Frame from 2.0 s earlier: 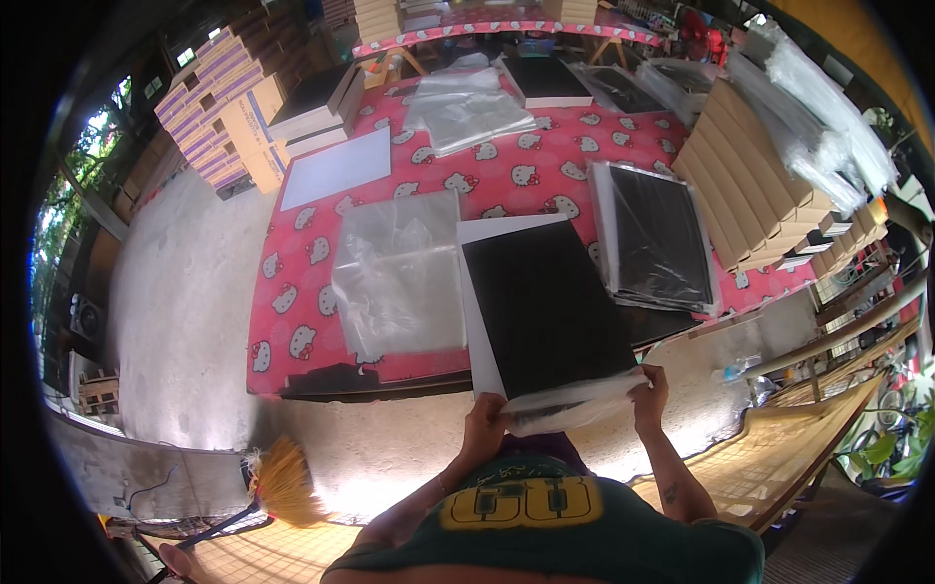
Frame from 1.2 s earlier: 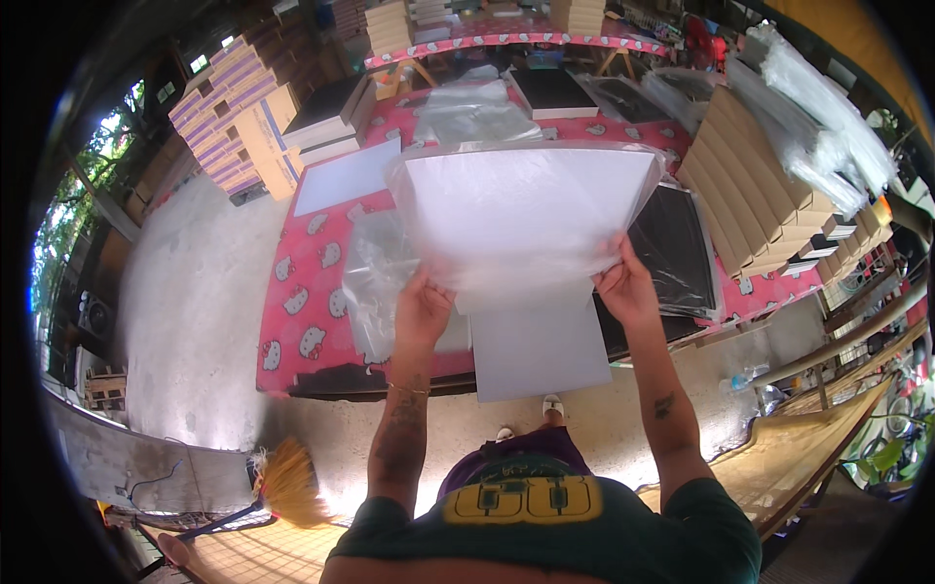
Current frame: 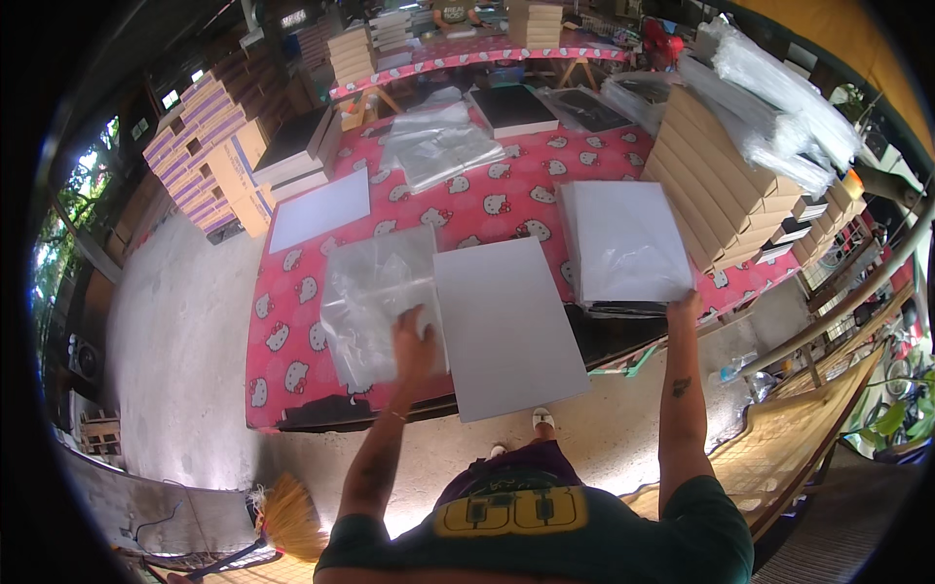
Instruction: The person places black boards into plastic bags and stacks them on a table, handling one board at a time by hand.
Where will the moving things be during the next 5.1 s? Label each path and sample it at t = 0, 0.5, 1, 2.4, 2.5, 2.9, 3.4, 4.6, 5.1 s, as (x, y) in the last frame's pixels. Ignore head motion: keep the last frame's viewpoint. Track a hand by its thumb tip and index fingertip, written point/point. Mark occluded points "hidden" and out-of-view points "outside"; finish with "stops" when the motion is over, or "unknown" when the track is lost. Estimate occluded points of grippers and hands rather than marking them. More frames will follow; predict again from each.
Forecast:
clear plastic bag: (381, 304) (380, 309) (480, 336) (514, 326) (509, 317) (521, 363) (524, 335) (619, 382) (599, 392)
left hand: (427, 328)/(420, 305) (422, 323)/(419, 324) (471, 300)/(464, 312) (514, 275)/(509, 276) (495, 264)/(489, 266) (522, 325)/(520, 318) (417, 342)/(408, 327) (481, 398)/(467, 391) (478, 404)/(460, 393)
right hand: (688, 285)/(687, 275) (571, 309)/(566, 295) (524, 339)/(515, 329) (551, 310)/(554, 312) (549, 311)/(550, 322) (545, 317)/(548, 328) (601, 323)/(592, 305) (666, 316)/(634, 318) (619, 329)/(596, 350)

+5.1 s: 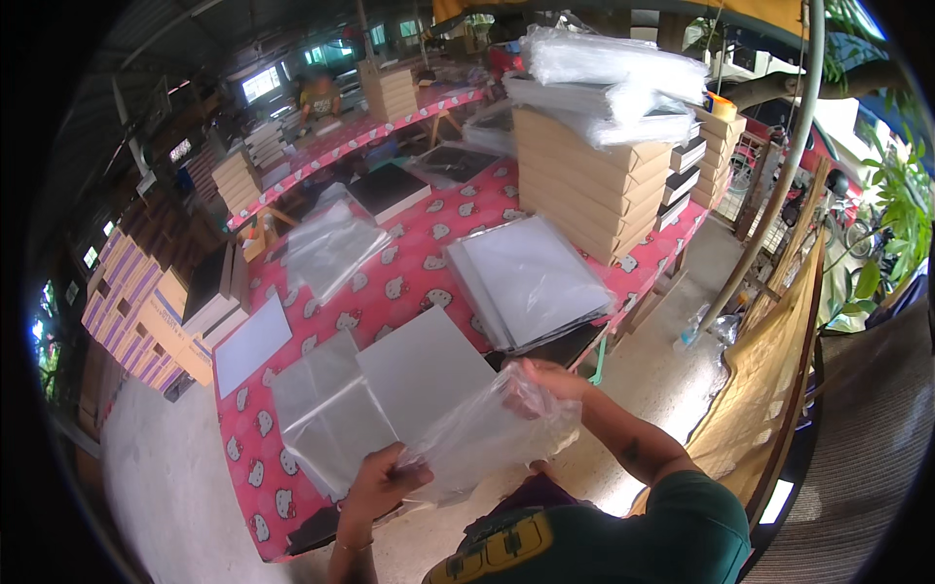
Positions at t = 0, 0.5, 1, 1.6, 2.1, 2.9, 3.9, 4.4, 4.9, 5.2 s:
black and white board: (435, 385) (435, 385) (435, 385) (435, 385) (453, 400) (398, 317) (523, 280) stops
clear plastic bag: (485, 431) (443, 435) (435, 432) (484, 460) (484, 465) (398, 322) (523, 284) stops
clear plastic bag: (332, 412) (332, 412) (332, 412) (332, 412) (332, 412) (332, 412) (332, 412) (333, 410) (371, 422) (407, 416)
left hand: (425, 472)/(408, 468) (381, 453)/(393, 442) (328, 432)/(340, 436) (419, 487)/(413, 480) (415, 495)/(411, 481) (372, 426)/(380, 422) (366, 455)/(363, 452) (374, 420)/(381, 422) (370, 426)/(373, 427) (368, 431)/(360, 422)
right hand: (521, 362)/(510, 388) (522, 429)/(516, 444) (535, 375)/(515, 381) (543, 425)/(541, 416) (552, 426)/(543, 409) (510, 358)/(498, 352) (591, 287)/(587, 281) (435, 435)/(428, 443) (445, 407)/(442, 411) (477, 388)/(464, 378)

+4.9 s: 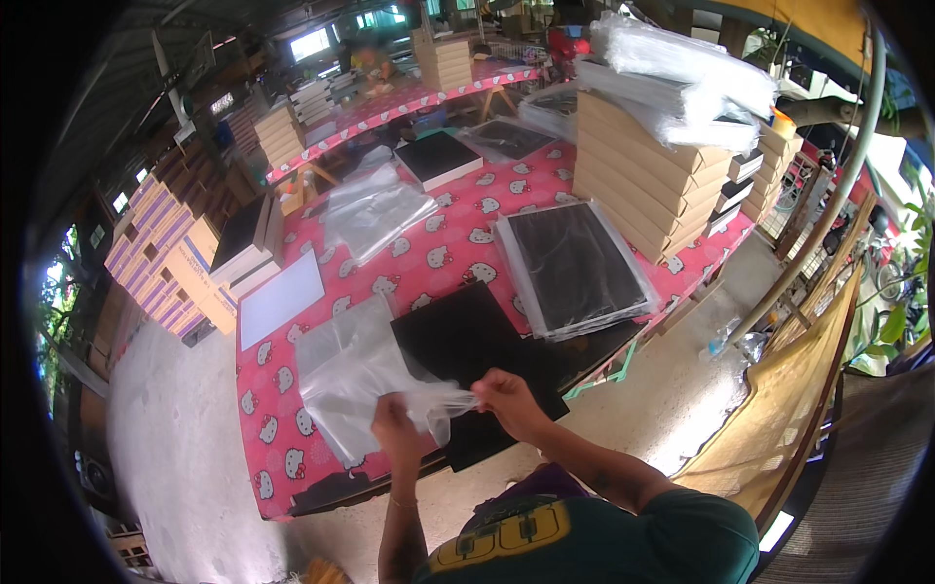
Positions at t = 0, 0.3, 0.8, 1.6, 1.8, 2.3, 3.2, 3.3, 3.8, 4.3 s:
clear plastic bag: (402, 397) (442, 396) (457, 409) (396, 327) (411, 338) (441, 428) (518, 421) (486, 424) (487, 404) (462, 417)
left hand: (397, 399)/(399, 400) (395, 405)/(388, 395) (444, 395)/(445, 365) (340, 363)/(334, 346) (401, 404)/(371, 376) (412, 419)/(409, 434) (475, 446)/(477, 447) (452, 441)/(455, 434) (441, 430)/(452, 432) (417, 387)/(426, 383)
right hand: (479, 388)/(475, 391) (516, 373)/(504, 361) (504, 386)/(506, 380) (502, 335)/(485, 316) (523, 348)/(525, 329) (544, 384)/(530, 379) (566, 336)/(563, 358) (552, 369)/(554, 384) (550, 334)/(540, 337) (529, 399)/(512, 407)

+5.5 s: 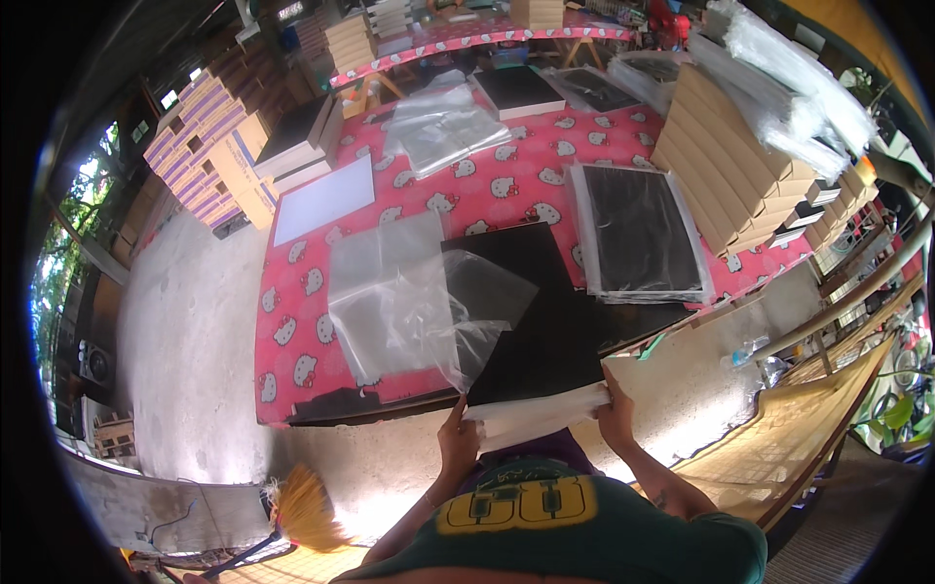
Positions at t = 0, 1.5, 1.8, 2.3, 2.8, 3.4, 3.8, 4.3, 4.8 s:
black and white board: (526, 314) (544, 190) (626, 202) (646, 228) (653, 236) stops
clear plastic bag: (538, 415) (543, 196) (626, 206) (646, 233) (653, 241) stops
clear plastic bag: (465, 310) (465, 310) (465, 310) (424, 354) (520, 330) (487, 333) (510, 332) (494, 315) (505, 334)
left hand: (468, 424)/(466, 401) (469, 296)/(467, 295) (487, 313)/(484, 313) (435, 347)/(429, 334) (510, 301)/(500, 277) (515, 323)/(504, 300) (491, 291)/(479, 306) (458, 272)/(447, 278) (461, 315)/(456, 318)
right hand: (606, 406)/(605, 367) (615, 278)/(607, 278) (674, 271)/(671, 268) (700, 280)/(710, 278) (523, 348)/(514, 332) (539, 334)/(536, 346) (574, 322)/(550, 305) (532, 322)/(523, 319) (548, 334)/(544, 329)

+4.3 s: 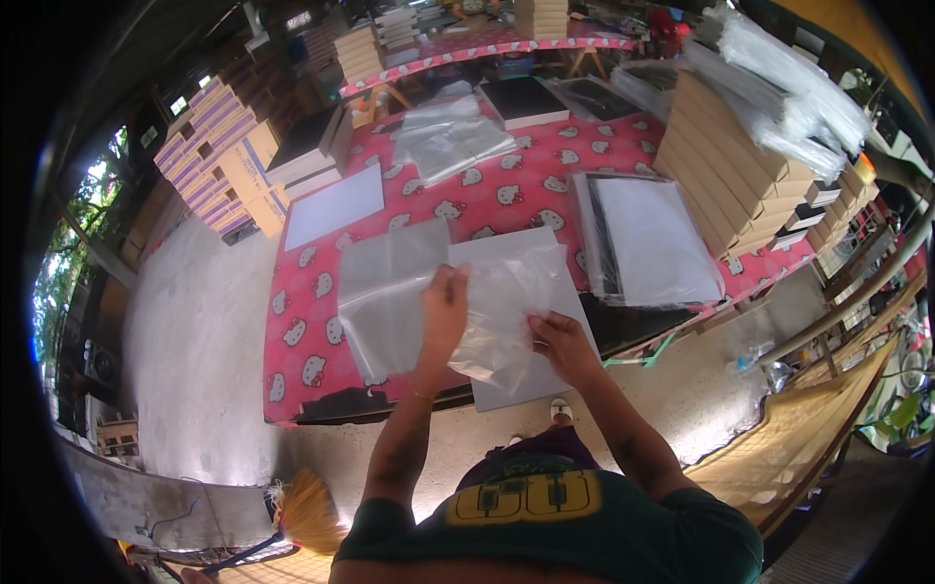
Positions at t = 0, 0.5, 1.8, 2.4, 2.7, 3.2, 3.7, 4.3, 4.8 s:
clear plastic bag: (501, 314) (511, 332) (518, 378) (531, 383) (524, 336) (528, 318) (494, 364) (554, 378) (552, 402)
left hand: (467, 271)/(457, 277) (469, 313)/(465, 316) (489, 356)/(506, 335) (512, 344)/(532, 341) (459, 324)/(466, 291) (467, 389)/(453, 380) (408, 323)/(421, 344) (497, 384)/(490, 385) (490, 407)/(496, 407)
right hand: (537, 320)/(529, 318) (552, 331)/(549, 326) (536, 375)/(541, 368) (587, 359)/(590, 355) (595, 336)/(596, 319) (606, 357)/(605, 348) (581, 406)/(572, 403) (637, 315)/(626, 315) (613, 346)/(591, 355)

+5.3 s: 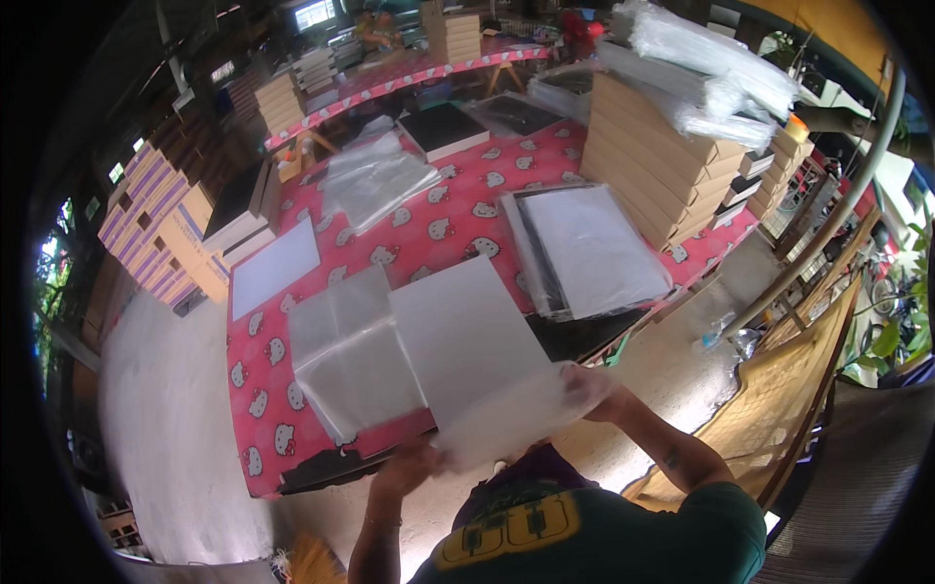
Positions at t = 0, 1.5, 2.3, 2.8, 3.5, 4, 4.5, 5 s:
black and white board: (470, 347) (462, 399) (466, 250) (581, 249) (580, 257) stops
clear plastic bag: (507, 415) (451, 414) (464, 259) (581, 254) (580, 261) stops
clear plastic bag: (355, 350) (355, 350) (355, 350) (353, 354) (404, 387) (465, 373) (513, 360) (465, 400)
clear plastic bag: hidden hidden hidden hidden hidden (279, 374) (299, 350) (333, 367)
left hand: (442, 458)/(460, 454) (326, 434)/(335, 409) (443, 351)/(442, 353) (383, 403)/(378, 402) (440, 381)/(437, 377) (247, 393)/(244, 391) (246, 332)/(244, 334) (481, 371)/(474, 350)
right hand: (564, 393)/(547, 383) (611, 344)/(583, 319) (559, 302)/(557, 291) (655, 272)/(650, 263) (458, 380)/(449, 384) (592, 323)/(582, 327) (603, 317)/(608, 299) (506, 342)/(513, 360)

